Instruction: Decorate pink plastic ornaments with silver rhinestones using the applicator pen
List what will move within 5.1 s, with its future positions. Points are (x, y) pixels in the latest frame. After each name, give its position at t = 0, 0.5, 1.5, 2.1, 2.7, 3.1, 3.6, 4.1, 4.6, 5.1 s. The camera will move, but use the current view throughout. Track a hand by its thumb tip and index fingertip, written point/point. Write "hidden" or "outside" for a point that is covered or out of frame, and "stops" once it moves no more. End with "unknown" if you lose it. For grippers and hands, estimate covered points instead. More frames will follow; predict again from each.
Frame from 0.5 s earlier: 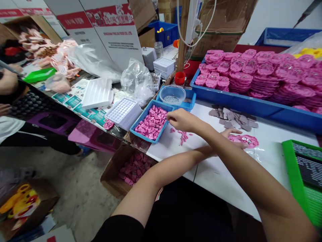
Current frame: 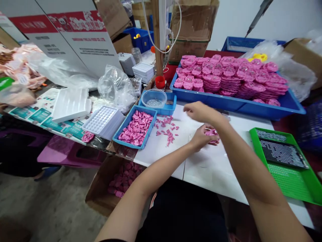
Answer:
pink plastic ornament shell: (211, 135) (217, 142) (221, 169) (219, 172) (221, 169) (216, 168) stops
small grey rectangular plate: hidden (215, 112) (232, 175) (230, 175) (227, 180) (216, 174) stops
left hand: (221, 137)/(213, 129) (219, 148)/(219, 139) (222, 169)/(227, 158) (218, 184)/(225, 166) (225, 182)/(227, 176) (215, 177)/(216, 172) (215, 176)/(218, 171) stops
right hand: (187, 113)/(185, 115) (215, 114)/(213, 112) (236, 182)/(231, 171) (232, 179)/(232, 174) (231, 185)/(227, 174) (230, 178)/(226, 172) (224, 179)/(220, 171) stops

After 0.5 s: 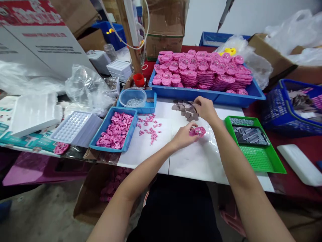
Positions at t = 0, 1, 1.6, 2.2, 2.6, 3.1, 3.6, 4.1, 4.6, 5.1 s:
pink plastic ornament shell: (198, 132) (202, 156) (201, 159) (202, 155) (198, 156) stops
small grey rectangular plate: (194, 104) (212, 159) (211, 159) (207, 165) (199, 161) stops
left hand: (199, 137)/(199, 129) (203, 156)/(207, 145) (200, 170)/(205, 152) (205, 166)/(207, 161) (198, 164)/(199, 159) (197, 163)/(200, 158) (199, 164)/(201, 160) stops
right hand: (195, 105)/(193, 104) (216, 165)/(212, 156) (213, 163)/(212, 159) (210, 169)/(207, 159) (210, 163)/(206, 158) (205, 164)/(202, 158) (205, 165)/(202, 158) (206, 164)/(202, 158) (206, 164)/(202, 158) (243, 154)/(237, 142)

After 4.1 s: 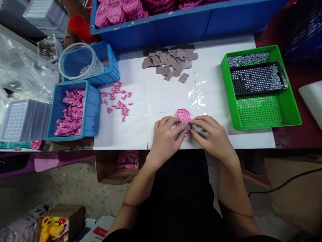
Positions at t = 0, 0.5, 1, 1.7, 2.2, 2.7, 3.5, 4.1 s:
pink plastic ornament shell: (183, 121) (183, 122) (184, 123) (185, 123) (199, 133) (202, 134) (216, 127) (210, 129)
small grey rectangular plate: (186, 127) (187, 128) (187, 129) (188, 130) (202, 139) (206, 141) (220, 135) (214, 136)
black perforated screw tray: (259, 79) (259, 79) (259, 79) (257, 96) (269, 115) (264, 113) stops
left hand: (185, 130)/(188, 125) (186, 130)/(188, 124) (185, 131)/(188, 126) (186, 132)/(190, 127) (199, 141)/(203, 137) (201, 143)/(207, 139) (218, 139)/(223, 133) (213, 137)/(218, 134)
right hand: (193, 129)/(188, 123) (194, 129)/(188, 123) (246, 107)/(238, 88) (266, 107)/(248, 80) (287, 113)/(275, 96) unknown

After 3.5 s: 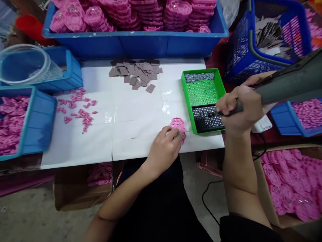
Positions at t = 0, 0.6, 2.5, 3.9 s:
pink plastic ornament shell: (178, 129) (172, 131) (170, 125) (173, 128)
grey electric screwdriver: (277, 87) (261, 87) (253, 143) (217, 117)
left hand: (179, 140)/(183, 134) (175, 139)/(178, 135) (191, 144)/(187, 136) (177, 138)/(178, 135)
right hand: (234, 88)/(246, 80) (235, 86)/(243, 80) (237, 139)/(250, 122) (191, 117)/(206, 113)

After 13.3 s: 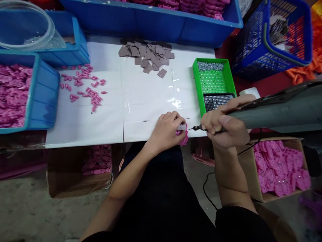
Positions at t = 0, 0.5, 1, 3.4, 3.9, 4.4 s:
pink plastic ornament shell: (183, 134) (183, 134) (183, 134) (177, 122) (164, 117) (145, 117)
small grey rectangular plate: (182, 127) (182, 127) (182, 128) (180, 118) (167, 118) (147, 120)
grey electric screwdriver: (267, 116) (256, 112) (249, 113) hidden hidden outside
left hand: (183, 130)/(184, 125) (184, 129)/(184, 125) (181, 128)/(185, 125) (176, 128)/(175, 116) (168, 120)/(157, 104) (149, 121)/(148, 103)
right hand: (221, 112)/(229, 109) (217, 112)/(226, 110) (213, 115)/(224, 113) unknown

